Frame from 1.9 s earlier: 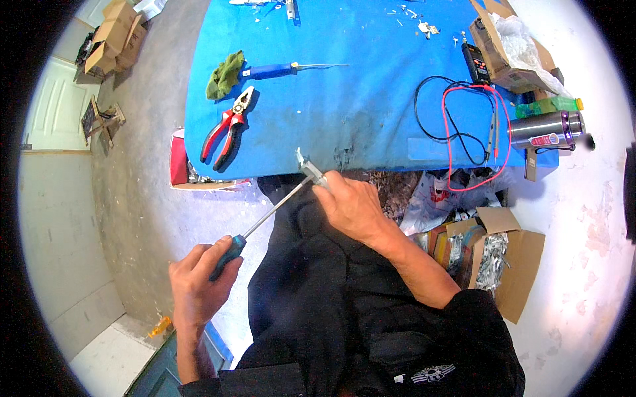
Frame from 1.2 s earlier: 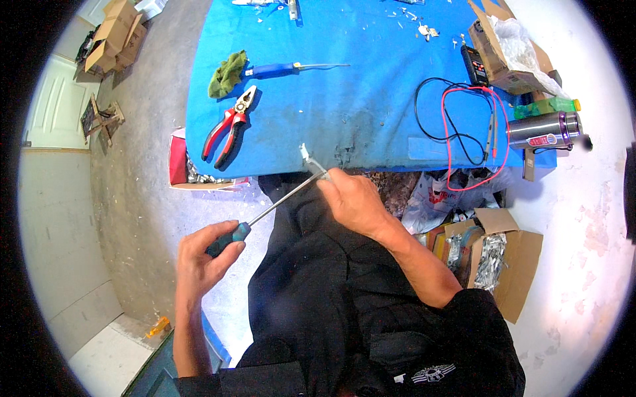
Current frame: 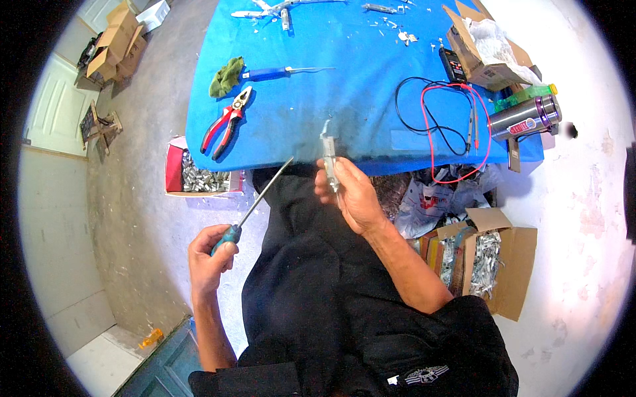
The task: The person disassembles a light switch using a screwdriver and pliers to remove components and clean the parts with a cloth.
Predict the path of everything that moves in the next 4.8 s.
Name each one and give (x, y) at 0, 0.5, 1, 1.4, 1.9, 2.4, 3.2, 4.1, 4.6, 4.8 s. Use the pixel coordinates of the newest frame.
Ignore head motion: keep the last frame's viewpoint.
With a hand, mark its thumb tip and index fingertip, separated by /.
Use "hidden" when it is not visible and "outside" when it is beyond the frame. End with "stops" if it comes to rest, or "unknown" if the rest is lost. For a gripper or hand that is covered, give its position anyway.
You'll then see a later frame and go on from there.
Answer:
teal-handled screwdriver: (240, 224) (265, 242) (269, 239) (272, 239) (291, 240) (252, 235) (272, 238) (297, 240) (287, 238) (276, 234)
silver switch part with metal cylinder: (329, 151) (346, 162) (342, 173) (343, 173) (341, 170) (337, 181) (348, 175) (347, 163) (348, 168) (344, 168)
left hand: (233, 245)/(230, 229) (258, 263)/(249, 245) (265, 260)/(254, 243) (269, 260)/(258, 243) (288, 261)/(278, 245) (238, 254)/(235, 239) (263, 256)/(258, 242) (292, 262)/(280, 245) (277, 259)/(270, 241) (265, 256)/(260, 239)
right hand: (339, 161)/(320, 166) (332, 173)/(334, 159) (331, 170)/(328, 165) (332, 171)/(327, 164) (329, 171)/(331, 156) (326, 192)/(323, 169) (344, 177)/(334, 166) (355, 166)/(350, 156) (345, 173)/(344, 160) (342, 174)/(342, 160)

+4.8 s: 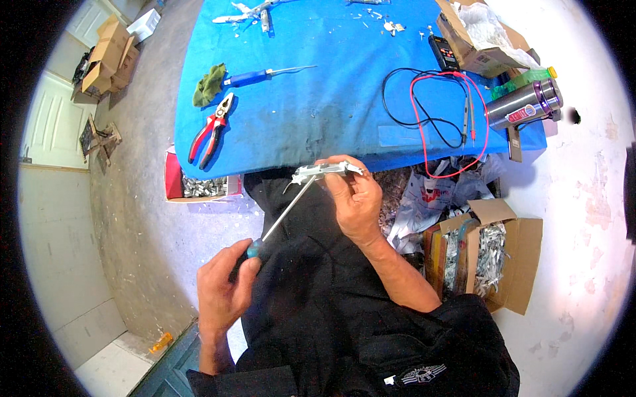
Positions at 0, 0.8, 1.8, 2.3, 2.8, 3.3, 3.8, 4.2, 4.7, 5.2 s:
teal-handled screwdriver: (262, 240) (241, 227) (249, 116) stops
silver switch part with metal cylinder: (330, 169) (345, 165) (321, 182) (323, 181) (321, 203) (339, 189) (334, 184) (335, 181) (332, 197) (311, 213)
left hand: (254, 262)/(248, 245) (231, 248)/(228, 235) (312, 204)/(303, 176) (311, 193)/(306, 182) (304, 213)/(302, 207) (230, 183)/(234, 182) (345, 187)/(347, 159) (314, 202)/(310, 173) (314, 230)/(309, 205) (288, 226)/(284, 212)
right hand: (327, 175)/(327, 161) (348, 168)/(347, 157) (322, 187)/(318, 173) (319, 188)/(318, 175) (322, 206)/(309, 191) (352, 180)/(337, 178) (337, 183)/(334, 172) (340, 174)/(335, 176) (332, 192)/(335, 189) (312, 223)/(310, 210)

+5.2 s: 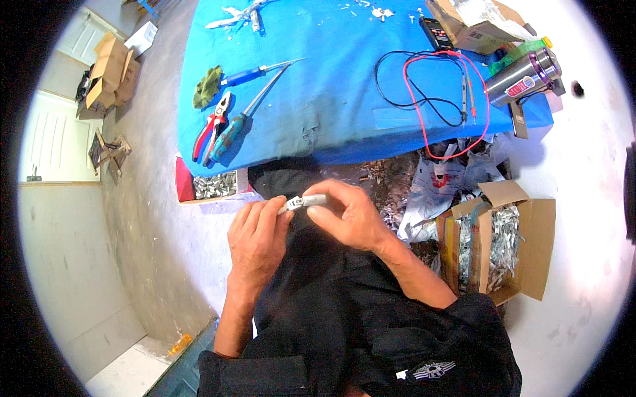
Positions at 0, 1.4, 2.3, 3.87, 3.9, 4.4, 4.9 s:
silver switch part with metal cylinder: (310, 200) (289, 224) (286, 230) (287, 225) (288, 226) (276, 210) (275, 206)
left hand: (288, 215)/(282, 201) (281, 235)/(272, 218) (279, 240)/(268, 233) (281, 236)/(269, 242) (280, 235)/(269, 241) (272, 223)/(268, 233) (274, 217)/(276, 225)
right hand: (311, 210)/(309, 197) (296, 220)/(289, 223) (288, 240)/(289, 230) (290, 234)/(295, 223) (290, 233)/(294, 222) (277, 219)/(284, 210) (275, 212)/(280, 205)

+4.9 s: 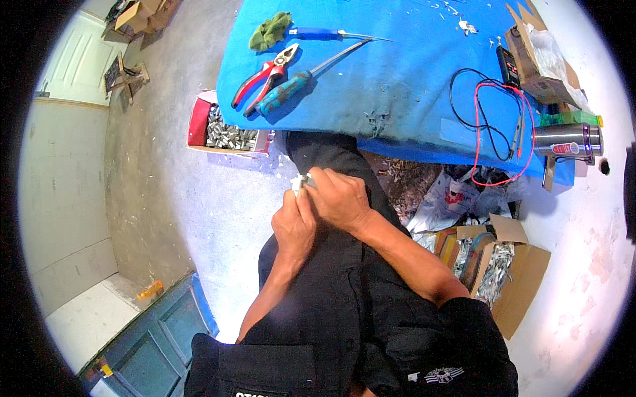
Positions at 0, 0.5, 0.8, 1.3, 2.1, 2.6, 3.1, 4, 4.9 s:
silver switch part with metal cylinder: (308, 180) (310, 187) (318, 185) (321, 183) (325, 174) (327, 168) (317, 186) (304, 193) (301, 201)
white plastic switch insert: (297, 184) (284, 191) (288, 197) (285, 196) hidden hidden hidden hidden hidden
left hand: (303, 192)/(301, 200) (289, 198)/(294, 199) (293, 202)/(290, 193) (287, 202)/(282, 190) (422, 224)/(435, 173) (311, 197)/(301, 176) (311, 190)/(310, 179) (288, 187)/(310, 194) (288, 196)/(314, 196)
right hand: (308, 187)/(316, 181) (315, 189)/(311, 177) (319, 185)/(317, 175) (320, 182)/(321, 174) (316, 183)/(318, 163) (318, 184)/(324, 162) (316, 198)/(320, 175) (306, 206)/(308, 185) (299, 211)/(303, 193)

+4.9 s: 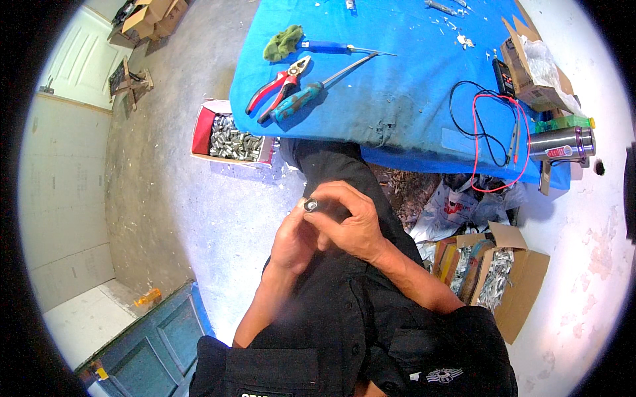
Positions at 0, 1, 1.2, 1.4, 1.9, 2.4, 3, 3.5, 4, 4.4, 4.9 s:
silver switch part with metal cylinder: (311, 205) (310, 207) (310, 205) (309, 204) (305, 200) (301, 199) (295, 205) (281, 198) (271, 202) (276, 201) (236, 149)
left hand: (297, 201)/(323, 202) (295, 201)/(313, 203) (295, 201)/(313, 206) (294, 201)/(310, 208) (293, 199)/(306, 203) (293, 204)/(303, 200) (280, 202)/(298, 209) (266, 200)/(283, 206) (260, 200)/(276, 203) (266, 197)/(283, 205) (218, 165)/(239, 161)
right hand: (310, 214)/(315, 197) (310, 217)/(311, 197) (313, 216)/(311, 196) (315, 214)/(311, 194) (313, 212)/(309, 192) (310, 209)/(307, 192) (326, 179)/(317, 185) (331, 177)/(323, 187) stops

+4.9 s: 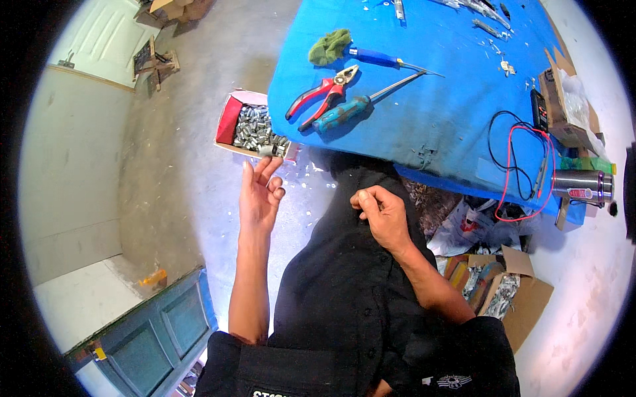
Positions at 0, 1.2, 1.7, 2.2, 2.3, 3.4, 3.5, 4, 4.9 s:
left hand: (247, 165)/(270, 163) (351, 260)/(343, 235) (270, 238)/(269, 229) (259, 245)/(254, 237) (241, 248)/(238, 243) (302, 182)/(297, 170) (310, 159)/(305, 145) (342, 111)/(333, 92) (333, 115)/(330, 98)
right hand: (360, 194)/(354, 202) (398, 173)/(397, 175) (411, 138)/(414, 141) (414, 138)/(416, 141) (412, 138)/(414, 141) (415, 143)/(417, 145) (415, 145)/(417, 146) (416, 156)/(416, 158) (405, 29)/(415, 35)

